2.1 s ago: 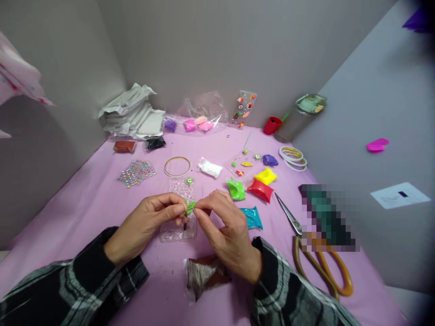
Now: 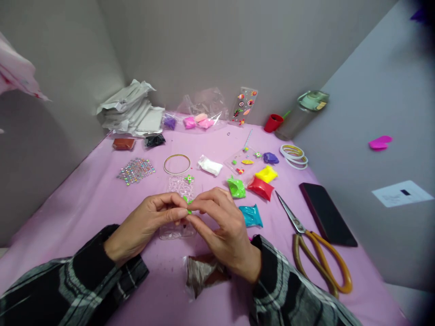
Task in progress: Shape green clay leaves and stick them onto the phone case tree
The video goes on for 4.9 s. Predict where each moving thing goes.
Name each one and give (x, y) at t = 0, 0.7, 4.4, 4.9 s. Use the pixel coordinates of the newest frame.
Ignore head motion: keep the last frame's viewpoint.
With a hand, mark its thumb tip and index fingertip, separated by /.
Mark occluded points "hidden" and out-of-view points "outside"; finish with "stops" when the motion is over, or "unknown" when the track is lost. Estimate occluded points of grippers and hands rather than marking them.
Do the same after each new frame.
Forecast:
right hand: (190, 215)/(187, 210) (192, 212)/(187, 210) (341, 219)/(335, 203) (350, 228)/(342, 211)

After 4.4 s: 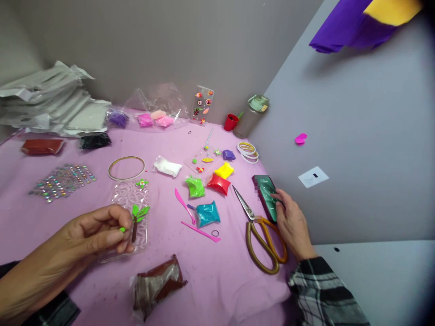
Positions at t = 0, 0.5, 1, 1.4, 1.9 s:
right hand: (280, 203)/(276, 190) (285, 209)/(280, 196) (299, 223)/(295, 210) (295, 227)/(290, 217) (289, 207)/(285, 195)

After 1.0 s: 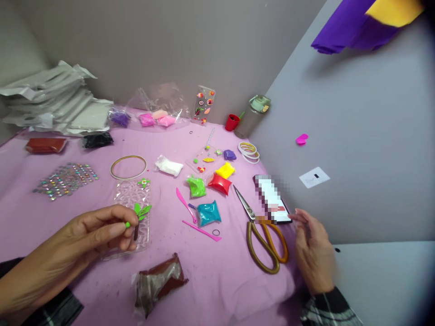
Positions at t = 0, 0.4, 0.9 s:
right hand: (300, 223)/(296, 210) (295, 227)/(291, 217) (289, 206)/(285, 195)

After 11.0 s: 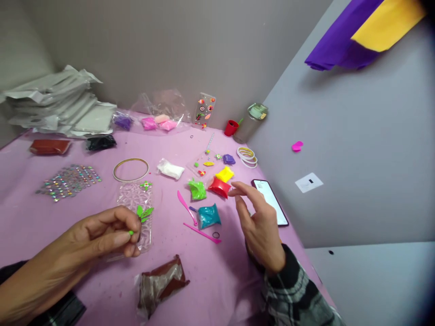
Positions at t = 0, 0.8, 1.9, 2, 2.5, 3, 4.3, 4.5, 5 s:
small green clay piece: (131, 234) (129, 235) (130, 232) (132, 231) (137, 227) (129, 217) (130, 222) (132, 219) (128, 218)
left hand: (131, 234)/(129, 232) (131, 231)/(128, 237) (135, 232)/(136, 234) (137, 232)/(137, 233) (137, 230)/(143, 226) (131, 218)/(131, 229) (133, 220)/(133, 224) (133, 217)/(133, 221) (133, 214)/(129, 232)
right hand: (239, 197)/(230, 184) (254, 187)/(264, 175) (254, 189)/(269, 186) (254, 189)/(269, 187) (248, 187)/(260, 177) (150, 223)/(137, 218) (151, 234)/(131, 231) (151, 234)/(133, 231) (150, 235)/(135, 231)

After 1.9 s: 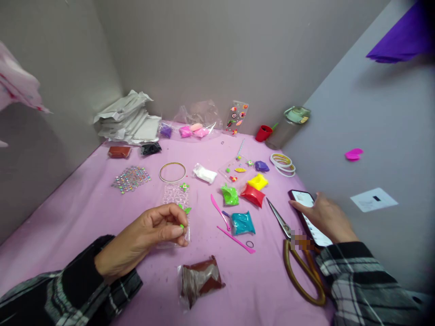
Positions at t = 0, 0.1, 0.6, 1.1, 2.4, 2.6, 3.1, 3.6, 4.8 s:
small green clay piece: (181, 226) (183, 226) (186, 223) (181, 214) (181, 217) (182, 216) (179, 214) (185, 220) (179, 216)
left hand: (186, 227)/(185, 229) (187, 227)/(186, 228) (187, 226)/(190, 223) (183, 214)/(181, 224) (185, 216)/(182, 220) (184, 214)/(181, 217) (183, 211)/(178, 226) (187, 221)/(185, 216) (183, 212)/(176, 229)
right hand: (292, 200)/(312, 199) (292, 200)/(312, 200) (288, 197)/(303, 188) (198, 221)/(189, 215) (198, 231)/(185, 226) (199, 231)/(186, 226) (197, 232)/(187, 226) (194, 230)/(187, 227) (196, 231)/(187, 230)

